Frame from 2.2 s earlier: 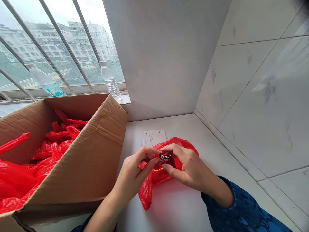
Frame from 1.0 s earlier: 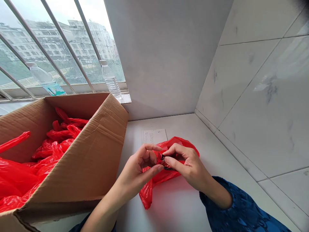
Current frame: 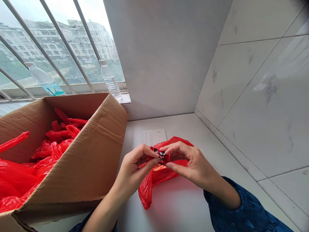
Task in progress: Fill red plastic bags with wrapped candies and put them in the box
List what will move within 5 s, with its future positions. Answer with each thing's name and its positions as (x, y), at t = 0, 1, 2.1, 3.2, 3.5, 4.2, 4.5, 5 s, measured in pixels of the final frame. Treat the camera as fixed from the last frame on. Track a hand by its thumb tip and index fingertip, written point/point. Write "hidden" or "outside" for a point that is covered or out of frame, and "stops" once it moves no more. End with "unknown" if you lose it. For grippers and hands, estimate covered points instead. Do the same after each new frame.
right hand: (168, 166)/(165, 158) (169, 164)/(169, 163) (165, 158)/(166, 160) (168, 156)/(169, 162) stops

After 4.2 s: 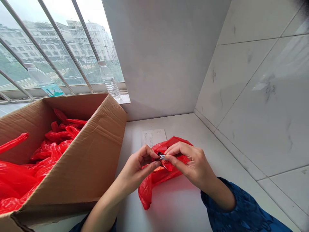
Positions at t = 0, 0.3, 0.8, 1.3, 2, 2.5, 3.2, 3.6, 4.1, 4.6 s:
left hand: (161, 162)/(157, 162) (161, 161)/(157, 161) (161, 161)/(158, 161) (161, 161)/(158, 161) (159, 160)/(156, 158) (159, 160)/(155, 158) (157, 159)/(157, 156) (154, 157)/(157, 158) (155, 156)/(157, 162) (155, 155)/(156, 157)
right hand: (168, 157)/(169, 162) (167, 157)/(169, 162) (167, 157)/(168, 162) (167, 159)/(168, 162) (168, 156)/(166, 156) (169, 155)/(166, 156) (168, 155)/(165, 154) (169, 155)/(168, 157) (162, 164)/(163, 155) (163, 166)/(163, 156)

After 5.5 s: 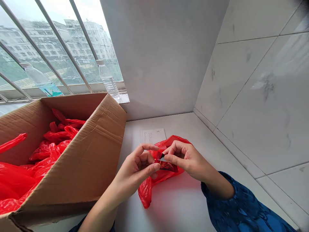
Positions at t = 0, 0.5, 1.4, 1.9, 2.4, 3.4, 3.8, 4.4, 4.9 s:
dark red foil-wrapped candy: (167, 163) (166, 162) (164, 162) (162, 151) stops
left hand: (161, 163)/(159, 153) (159, 161)/(159, 156) (158, 160)/(159, 151) (152, 151)/(151, 142) (149, 152)/(149, 144) (148, 157)/(146, 145) (148, 157)/(147, 145) (147, 157)/(146, 145) (149, 152)/(149, 144)
right hand: (164, 156)/(170, 160) (165, 156)/(172, 160) (165, 154)/(171, 159) (170, 147)/(170, 158) (168, 153)/(175, 164) (168, 154)/(179, 164) (169, 154)/(178, 162) (169, 154)/(178, 162) (166, 153)/(175, 162)

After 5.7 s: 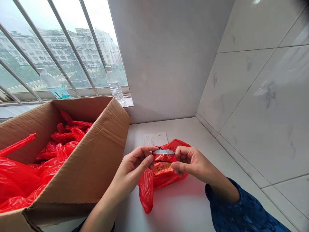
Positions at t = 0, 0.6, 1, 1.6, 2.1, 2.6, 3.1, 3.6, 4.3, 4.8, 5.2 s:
dark red foil-wrapped candy: (164, 155) (163, 155) (163, 158) (164, 160) stops
left hand: (153, 155)/(157, 150) (153, 154)/(157, 150) (156, 158)/(155, 157) (157, 159)/(155, 158) (157, 159)/(155, 159) (157, 159)/(155, 159) (159, 161)/(158, 163) (158, 163)/(157, 162) (159, 162)/(160, 163) (160, 165)/(160, 167) (162, 168)/(163, 171)
right hand: (170, 166)/(179, 164) (169, 163)/(168, 152) (168, 165)/(170, 157) (168, 170)/(168, 159) (169, 170)/(169, 159) (168, 170)/(168, 160) (168, 164)/(172, 166) (172, 162)/(171, 165) (169, 161)/(169, 165) (172, 163)/(169, 168) (172, 166)/(165, 165)

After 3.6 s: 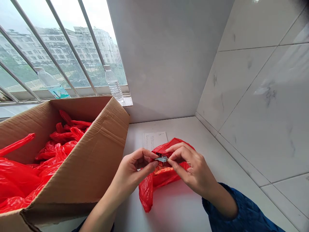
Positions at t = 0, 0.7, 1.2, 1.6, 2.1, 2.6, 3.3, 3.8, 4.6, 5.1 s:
dark red foil-wrapped candy: (162, 160) (162, 161) (163, 162) (163, 161) (164, 157) (166, 160) (176, 151) (174, 153) hidden hidden
red plastic bag: (163, 171) (163, 171) (163, 171) (163, 171) (163, 171) (163, 171) (163, 171) (165, 167) (164, 173) outside
left hand: (158, 162)/(157, 162) (158, 162)/(159, 162) (160, 164)/(160, 166) (161, 167)/(163, 170) (158, 165)/(160, 165) (157, 161)/(158, 157) (151, 157)/(155, 151) (150, 209)/(154, 208) (117, 150)/(115, 140) (155, 149)/(151, 139)
right hand: (172, 161)/(170, 164) (168, 161)/(168, 164) (172, 163)/(169, 168) (172, 166)/(165, 165) (173, 149)/(172, 153) (173, 151)/(175, 159) (181, 144)/(180, 150) (188, 151)/(187, 150) (208, 143)/(211, 148) (190, 145)/(190, 159)

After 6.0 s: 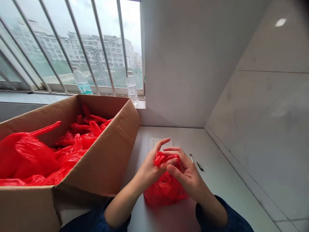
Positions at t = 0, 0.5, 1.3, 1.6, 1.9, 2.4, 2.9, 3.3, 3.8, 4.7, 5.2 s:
red plastic bag: (166, 184) (179, 181) (183, 180) (179, 177) (177, 177) (179, 177) (177, 175) (171, 182) (172, 180) stops
left hand: (178, 158)/(172, 141) (178, 156)/(176, 153) (176, 159)/(182, 155) (171, 149)/(174, 150) (161, 144)/(164, 144) (162, 144)/(166, 136) (167, 155)/(163, 136) (168, 192)/(174, 166) (162, 189)/(173, 169) stops
right hand: (171, 165)/(163, 157) (185, 146)/(177, 159) (183, 160)/(184, 164) (189, 169)/(187, 178) (202, 200)/(214, 216) (204, 171)/(204, 175) (194, 174)/(187, 157) (178, 193)/(172, 165) (179, 191)/(171, 170) stops

